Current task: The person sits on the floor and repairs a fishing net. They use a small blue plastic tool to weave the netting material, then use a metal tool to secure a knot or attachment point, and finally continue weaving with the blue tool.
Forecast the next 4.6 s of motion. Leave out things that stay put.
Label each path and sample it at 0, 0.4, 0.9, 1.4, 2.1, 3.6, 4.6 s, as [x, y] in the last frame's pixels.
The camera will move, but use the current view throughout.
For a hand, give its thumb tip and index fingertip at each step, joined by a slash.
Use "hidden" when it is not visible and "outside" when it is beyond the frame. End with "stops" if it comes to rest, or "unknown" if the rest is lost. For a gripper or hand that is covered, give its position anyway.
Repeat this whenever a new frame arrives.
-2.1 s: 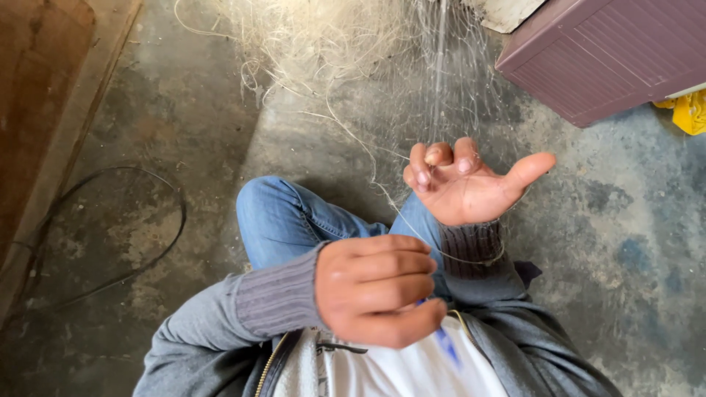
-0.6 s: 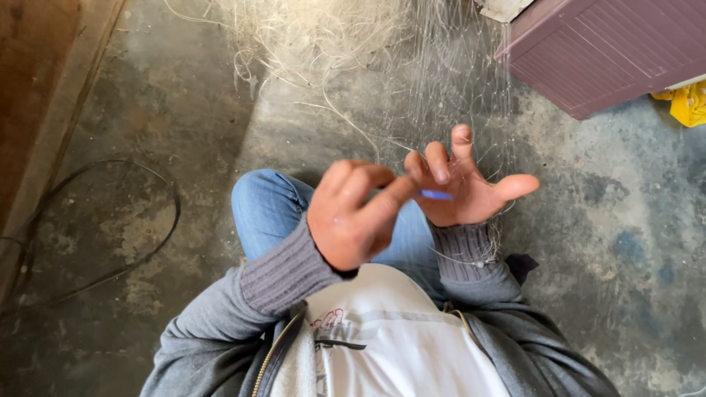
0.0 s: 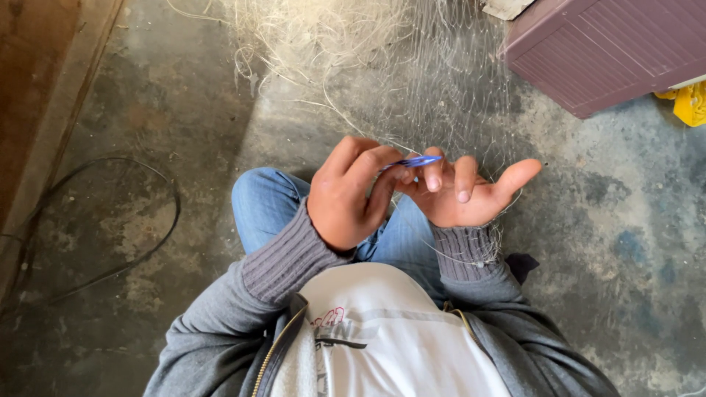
blue plastic netting needle: [408, 163] [456, 193] [489, 129] [404, 110] [399, 130] [428, 254] [459, 272]
translucent fishing net: [447, 72] [443, 72] [433, 47] [434, 62] [436, 66] [436, 71] [441, 69]
left hand: [401, 164]/[402, 153] [448, 191]/[448, 183] [446, 125]/[474, 110] [391, 110]/[398, 96] [394, 129]/[392, 126] [429, 286]/[439, 285] [438, 273]/[459, 265]
right hand: [539, 168]/[467, 204] [506, 185]/[439, 183] [480, 156]/[443, 160] [445, 144]/[435, 144] [452, 140]/[436, 139] [452, 179]/[444, 169] [422, 170]/[446, 160]

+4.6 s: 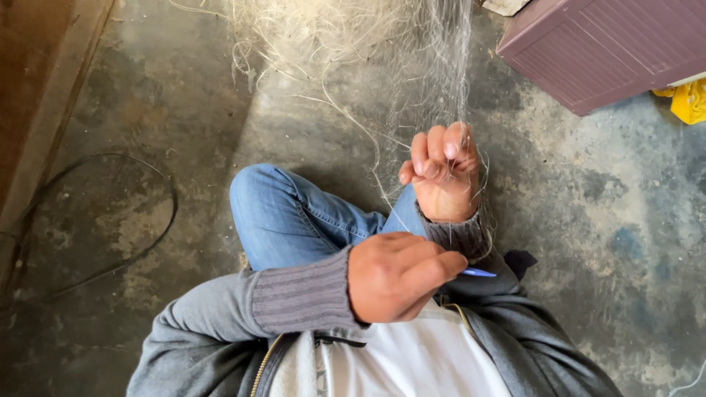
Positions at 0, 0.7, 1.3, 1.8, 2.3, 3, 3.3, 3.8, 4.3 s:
blue plastic netting needle: [463, 270] [425, 215] [439, 154] [431, 141] [454, 172] [343, 204] [374, 261] [413, 172] [417, 159]
left hand: [442, 271]/[462, 263] [421, 231]/[429, 197] [422, 155]/[432, 143] [419, 141]/[426, 135] [440, 182]/[458, 165] [329, 193]/[349, 177] [395, 252]/[410, 254] [404, 182]/[406, 166] [406, 155]/[413, 151]
right hand: [425, 167]/[449, 156] [486, 146]/[470, 145] [493, 127]/[473, 149] [477, 138]/[456, 162] [464, 150]/[442, 158] [492, 157]/[449, 163] [439, 184]/[450, 168] [481, 187]/[449, 168] [514, 155]/[446, 178]

